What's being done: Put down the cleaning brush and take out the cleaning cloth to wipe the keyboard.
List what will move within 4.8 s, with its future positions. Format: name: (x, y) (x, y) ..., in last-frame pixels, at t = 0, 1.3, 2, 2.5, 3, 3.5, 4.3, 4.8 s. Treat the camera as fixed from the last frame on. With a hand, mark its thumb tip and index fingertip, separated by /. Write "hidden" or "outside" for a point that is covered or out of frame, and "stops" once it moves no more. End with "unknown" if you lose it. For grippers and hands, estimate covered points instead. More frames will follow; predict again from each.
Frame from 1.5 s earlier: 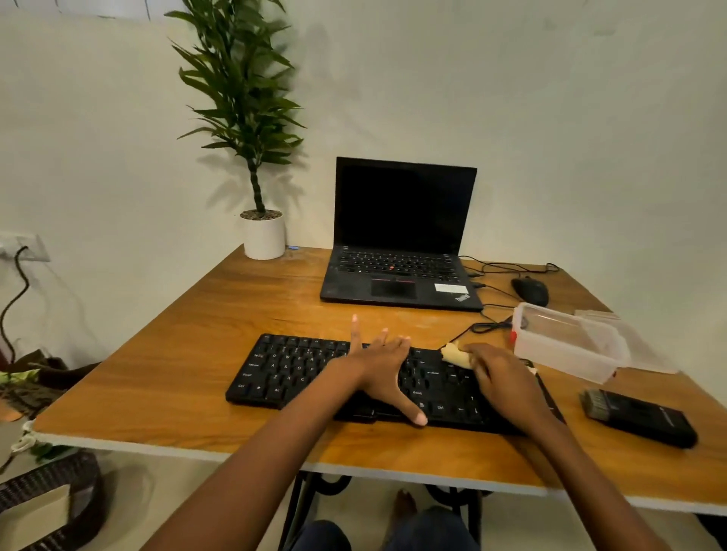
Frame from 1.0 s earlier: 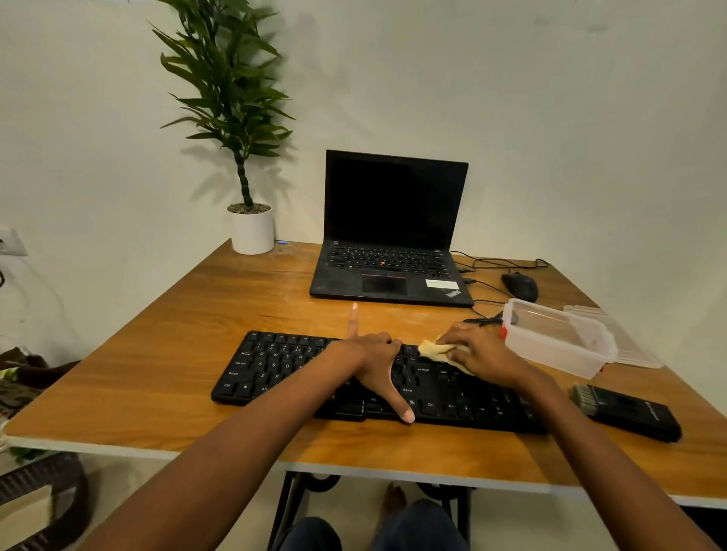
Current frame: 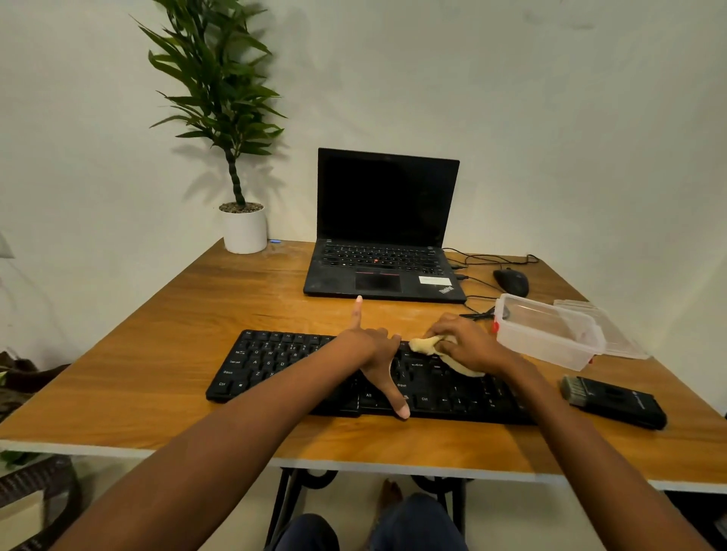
yellow cleaning cloth: (443, 352) (449, 380) (492, 403) (475, 399) (490, 404) (452, 351) (355, 335) (432, 337)
left hand: (409, 406)/(401, 328) (411, 404)/(419, 333) (411, 401)/(419, 331) (410, 400)/(415, 332) (409, 403)/(414, 332) (367, 404)/(357, 336) (367, 400)/(360, 345) (366, 401)/(358, 344)
right hand: (436, 341)/(422, 333) (447, 372)/(428, 367) (472, 382)/(464, 365) (461, 369)/(467, 360) (468, 377)/(465, 363) (431, 331)/(427, 323) (335, 328)/(335, 329) (406, 330)/(404, 333)

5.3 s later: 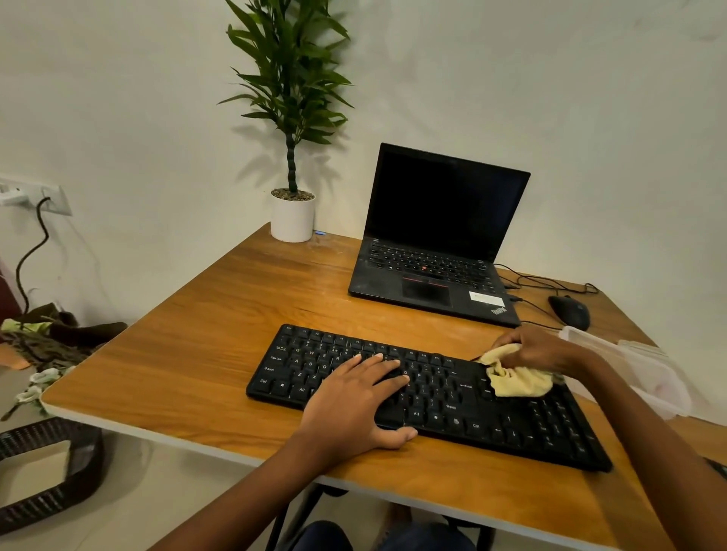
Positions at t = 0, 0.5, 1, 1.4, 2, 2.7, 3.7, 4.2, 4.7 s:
yellow cleaning cloth: (517, 376) (547, 400) (556, 409) (557, 415) (438, 360) (415, 351) (309, 326) (464, 366) (692, 415)
left hand: (418, 429)/(414, 361) (405, 436)/(398, 385) (407, 429)/(398, 382) (404, 433)/(397, 382) (401, 431)/(398, 373) (402, 427)/(399, 371) (402, 429)/(394, 380) (408, 429)/(405, 371) (495, 444)/(484, 375)
right hand: (497, 363)/(486, 359) (533, 382)/(520, 380) (551, 377)/(542, 389) (552, 378)/(536, 374) (410, 343)/(405, 346) (389, 342)/(388, 346) (287, 316)/(289, 318) (445, 358)/(430, 359) (689, 426)/(701, 410)

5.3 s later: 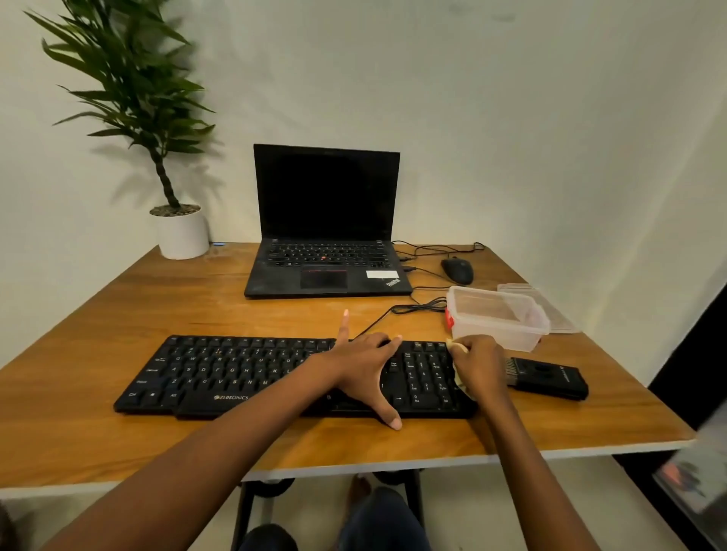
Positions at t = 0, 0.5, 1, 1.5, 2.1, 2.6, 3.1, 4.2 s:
yellow cleaning cloth: (459, 366) (463, 379) (488, 442) (477, 453) (447, 420) (391, 423) (398, 421) (308, 406)
left hand: (401, 416)/(403, 329) (400, 417)/(400, 330) (402, 415)/(399, 331) (403, 417)/(402, 339) (379, 403)/(397, 338) (377, 401)/(397, 339) (366, 401)/(391, 339) (361, 392)/(388, 350)
right hand: (450, 340)/(446, 351) (460, 349)/(451, 363) (477, 400)/(468, 395) (473, 411)/(476, 411) (433, 452)/(435, 426) (375, 448)/(377, 418) (382, 446)/(383, 422) (286, 425)/(286, 428)

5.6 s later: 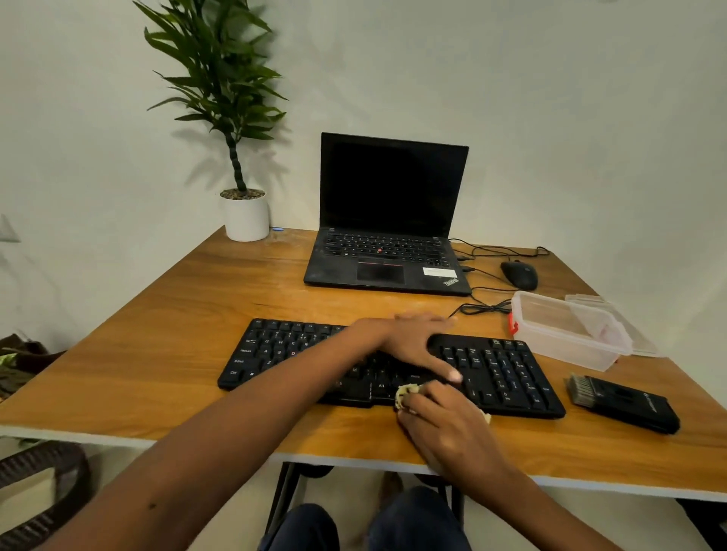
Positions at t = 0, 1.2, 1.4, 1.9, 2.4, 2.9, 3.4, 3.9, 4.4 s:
yellow cleaning cloth: (411, 398) (381, 396) (329, 386) (364, 389) (314, 378) (215, 419) (277, 412) (224, 403) (237, 406)
left hand: (452, 371)/(454, 315) (332, 347)/(331, 317) (333, 344)/(334, 315) (332, 345)/(332, 316) (213, 338)/(225, 327) (211, 408)/(185, 385) (278, 389)/(262, 385) (228, 402)/(214, 387) (241, 383)/(222, 382)
right hand: (397, 417)/(400, 417) (362, 419)/(355, 410) (307, 405)/(308, 408) (345, 416)/(339, 409) (317, 338)/(309, 325) (327, 401)/(320, 326) (350, 407)/(330, 329) stops

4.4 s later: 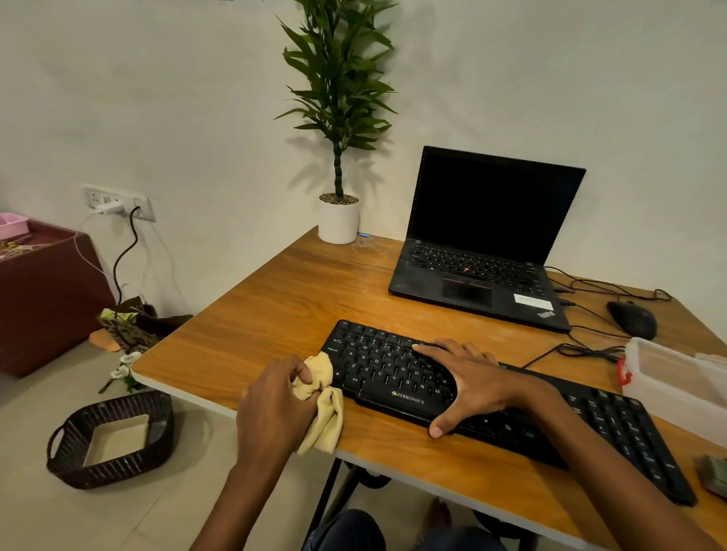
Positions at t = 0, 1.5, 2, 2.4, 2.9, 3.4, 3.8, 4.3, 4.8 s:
yellow cleaning cloth: (319, 403) (300, 360) (303, 353) (322, 336) (322, 341) (296, 389) (339, 325) (378, 327) (405, 329)
left hand: (324, 382)/(309, 378) (298, 340)/(304, 333) (303, 309)/(315, 337) (339, 316)/(335, 316) (332, 322)/(329, 325) (311, 364)/(306, 362) (350, 314)/(348, 316) (388, 323)/(394, 325) (430, 328)/(437, 331)
right hand: (430, 431)/(411, 342) (432, 433)/(408, 343) (431, 434)/(409, 343) (432, 435)/(410, 343) (434, 434)/(408, 342) (433, 432)/(407, 338) (434, 433)/(413, 337) (431, 429)/(420, 323) (434, 425)/(429, 316)

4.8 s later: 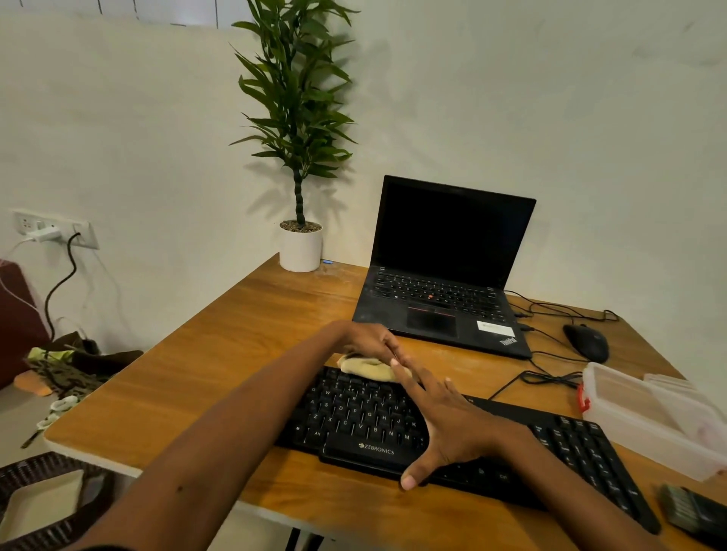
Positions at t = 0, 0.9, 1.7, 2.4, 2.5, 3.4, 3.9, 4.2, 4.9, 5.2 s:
yellow cleaning cloth: (369, 368) (432, 381) (472, 386) (539, 407) (559, 414) outside outside stops
black computer keyboard: (452, 440) (452, 440) (452, 440) (452, 440) (452, 440) (452, 440) (452, 440) (443, 430) (430, 367) (425, 367)
left hand: (395, 367)/(402, 368) (314, 462)/(324, 349) (322, 461)/(317, 344) (326, 456)/(321, 347) (325, 456)/(323, 347) (570, 507)/(564, 498) (479, 455)/(479, 419) (396, 442)/(371, 383) (395, 376)/(377, 339) (405, 374)/(392, 333)
right hand: (401, 480)/(393, 356) (430, 384)/(432, 380) (485, 381)/(461, 387) (548, 400)/(523, 390) (570, 411)/(545, 397) outside/(609, 537) (621, 511)/(617, 479) (517, 478)/(518, 427) (498, 412)/(499, 377) (545, 424)/(530, 403)

